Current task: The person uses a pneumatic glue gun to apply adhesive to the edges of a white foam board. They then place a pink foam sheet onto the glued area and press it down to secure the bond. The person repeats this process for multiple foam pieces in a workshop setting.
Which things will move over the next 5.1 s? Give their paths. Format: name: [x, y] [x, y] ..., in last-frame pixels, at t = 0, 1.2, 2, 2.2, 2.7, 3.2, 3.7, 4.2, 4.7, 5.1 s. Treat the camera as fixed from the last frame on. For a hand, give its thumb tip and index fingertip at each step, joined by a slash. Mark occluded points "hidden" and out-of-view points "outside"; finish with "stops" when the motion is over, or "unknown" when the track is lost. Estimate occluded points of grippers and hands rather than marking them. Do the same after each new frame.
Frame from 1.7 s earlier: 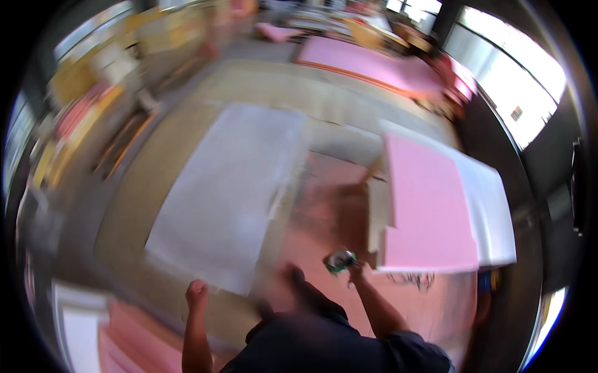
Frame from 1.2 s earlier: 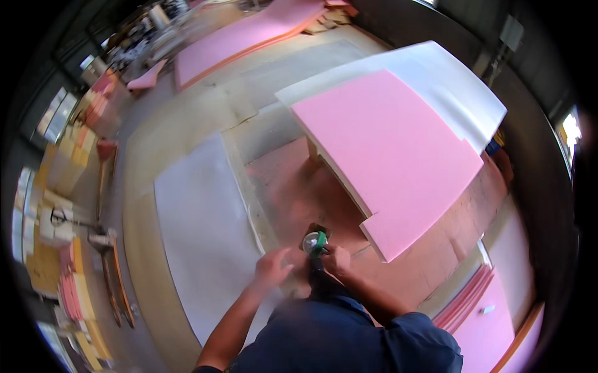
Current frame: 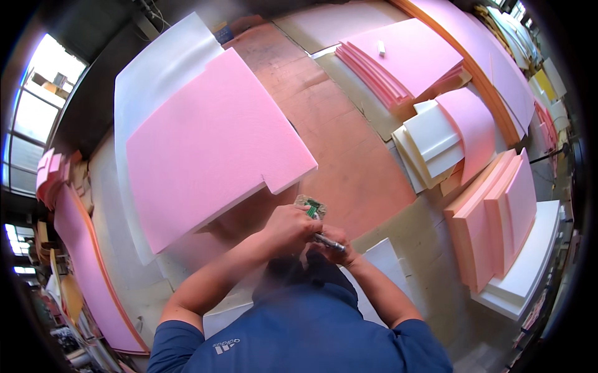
green and silver glue spray gun: [313, 213] [348, 211] [347, 212] [340, 208] [344, 210] [345, 212] [342, 210] [343, 207] [323, 217] [351, 209]
notched pink foam sheet: [213, 145] [213, 145] [206, 137] [202, 137] [195, 140] [187, 131] [204, 136] stops
left hand: [312, 239]/[313, 231] [251, 203]/[243, 167] [216, 168]/[214, 166] [215, 168]/[215, 167] [206, 171]/[207, 168] [175, 139]/[178, 136] [223, 172]/[217, 171] [217, 172]/[213, 170] stops
right hand: [311, 246]/[310, 236] [345, 227]/[348, 217] [346, 222]/[351, 211] [339, 217]/[344, 209] [344, 219]/[348, 211] [345, 222]/[350, 212] [342, 220]/[347, 212] [342, 214]/[347, 210] [323, 225]/[328, 220] [351, 214]/[357, 212]

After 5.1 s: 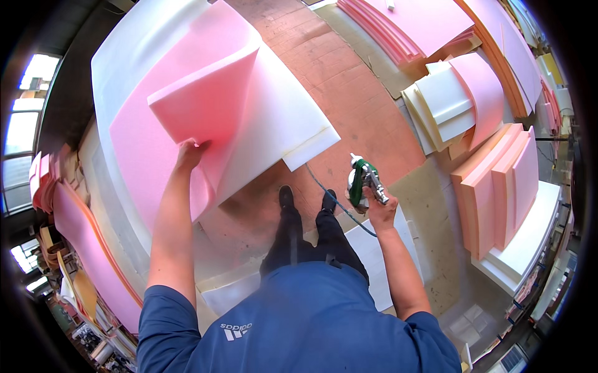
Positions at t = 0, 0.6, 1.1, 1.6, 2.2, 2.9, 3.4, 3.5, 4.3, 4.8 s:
green and silver glue spray gun: [364, 181] [337, 198] [370, 184] [344, 202] [339, 200] [370, 180] [363, 170] [365, 170] [364, 169] [361, 175]
right hand: [365, 188]/[370, 184] [339, 208]/[343, 200] [371, 190]/[377, 186] [344, 211]/[349, 204] [341, 210]/[345, 203] [374, 187]/[379, 181] [368, 175]/[372, 169] [369, 176]/[373, 171] [367, 175]/[372, 170] [366, 186]/[369, 178]

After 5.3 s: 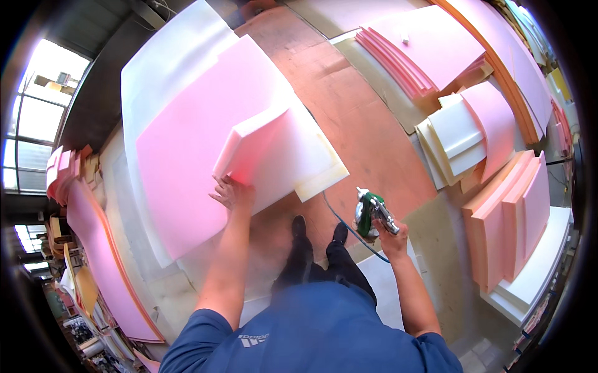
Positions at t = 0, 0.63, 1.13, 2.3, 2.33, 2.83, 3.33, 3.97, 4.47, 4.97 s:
green and silver glue spray gun: [372, 213] [373, 219] [359, 217] [340, 218] [343, 217] [340, 215] [307, 225] [256, 246] [228, 258] [213, 268]
notched pink foam sheet: [213, 145] [216, 129] [219, 124] [215, 127] [215, 127] [216, 127] [213, 129] [200, 145] [198, 153] [199, 154]
left hand: [244, 180]/[226, 176] [209, 139]/[207, 105] [218, 135]/[214, 132] [202, 144]/[212, 125] [202, 145]/[212, 125] [204, 145]/[212, 122] [208, 141]/[217, 116] [213, 140]/[222, 116] [211, 138]/[221, 118] [208, 125]/[216, 122]
right hand: [375, 223]/[378, 216] [373, 227]/[377, 217] [361, 226]/[365, 223] [341, 224]/[350, 222] [343, 223]/[352, 220] [342, 221]/[351, 216] [308, 235]/[316, 229] [257, 256]/[262, 251] [228, 270]/[232, 266] [218, 281]/[218, 275]

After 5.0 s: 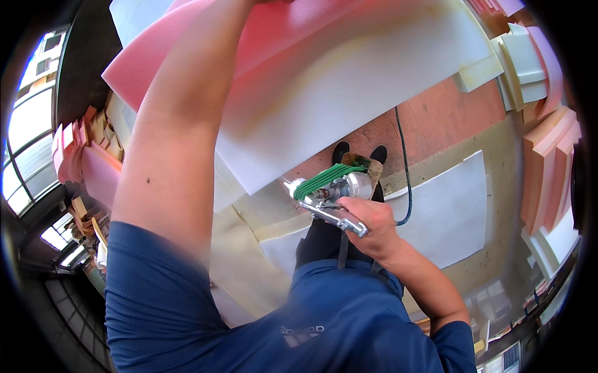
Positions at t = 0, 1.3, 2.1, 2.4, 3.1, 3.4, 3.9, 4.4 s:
green and silver glue spray gun: [330, 193] [448, 149] [337, 191] [339, 196] [365, 203] [448, 160] [486, 150] [469, 155]
notched pink foam sheet: [257, 30] [275, 13] [253, 33] [257, 29] [270, 15] outside outside outside
left hand: outside [286, 4]/outside outside outside [274, 2]/outside [264, 6]/outside [265, 4]/outside outside
right hand: [341, 215]/[341, 204] [450, 165]/[454, 161] [350, 214]/[348, 205] [353, 218]/[351, 211] [374, 228]/[370, 206] [446, 180]/[452, 169] [491, 156]/[491, 152] [473, 166]/[475, 164]

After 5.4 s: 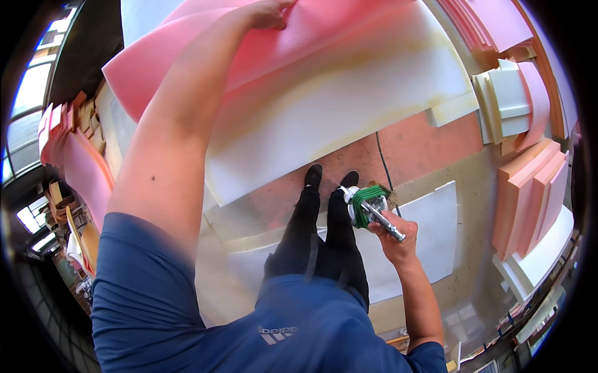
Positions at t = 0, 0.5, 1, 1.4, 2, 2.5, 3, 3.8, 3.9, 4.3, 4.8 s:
green and silver glue spray gun: [370, 207] [365, 210] [364, 214] [372, 203] [376, 197] [465, 177] [455, 176] [352, 211] [356, 211] [435, 185] [483, 180]
notched pink foam sheet: [262, 42] [274, 46] [295, 45] [314, 27] [295, 22] [320, 10] [311, 16] [294, 34] [290, 34] [313, 24] [319, 16]
left hand: [291, 9]/[296, 10] outside/[312, 2] outside [332, 22]/[335, 9] [307, 26]/[322, 1] [308, 26]/[325, 0] [316, 20]/outside [311, 2]/[318, 3] outside [318, 22]/[328, 7] [316, 20]/outside
right hand: [368, 225]/[377, 217] [369, 231]/[374, 220] [373, 233]/[372, 225] [375, 225]/[373, 213] [374, 217]/[383, 209] [466, 190]/[467, 189] [457, 190]/[458, 187] [358, 233]/[362, 223] [363, 231]/[367, 221] [436, 198]/[440, 193] [485, 191]/[484, 191]

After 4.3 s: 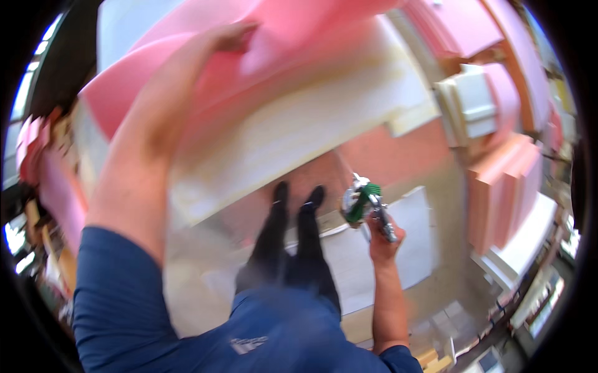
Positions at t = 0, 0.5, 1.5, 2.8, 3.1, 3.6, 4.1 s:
green and silver glue spray gun: [364, 202] [425, 189] [322, 220] [448, 183] [458, 165] [459, 160] [415, 166]
notched pink foam sheet: [238, 51] [244, 43] [243, 43] [262, 16] [261, 16] [260, 18] [257, 22]
left hand: [243, 49]/[254, 33] [239, 48]/[260, 21] [276, 21]/[277, 23] [243, 45]/[260, 17] [240, 48]/[259, 18] [244, 47]/[264, 16] [250, 43]/[267, 15]
right hand: [367, 216]/[372, 210] [428, 201]/[429, 200] [330, 245]/[336, 235] [452, 188]/[454, 188] [462, 174]/[463, 170] [464, 169]/[465, 164] [419, 179]/[423, 174]

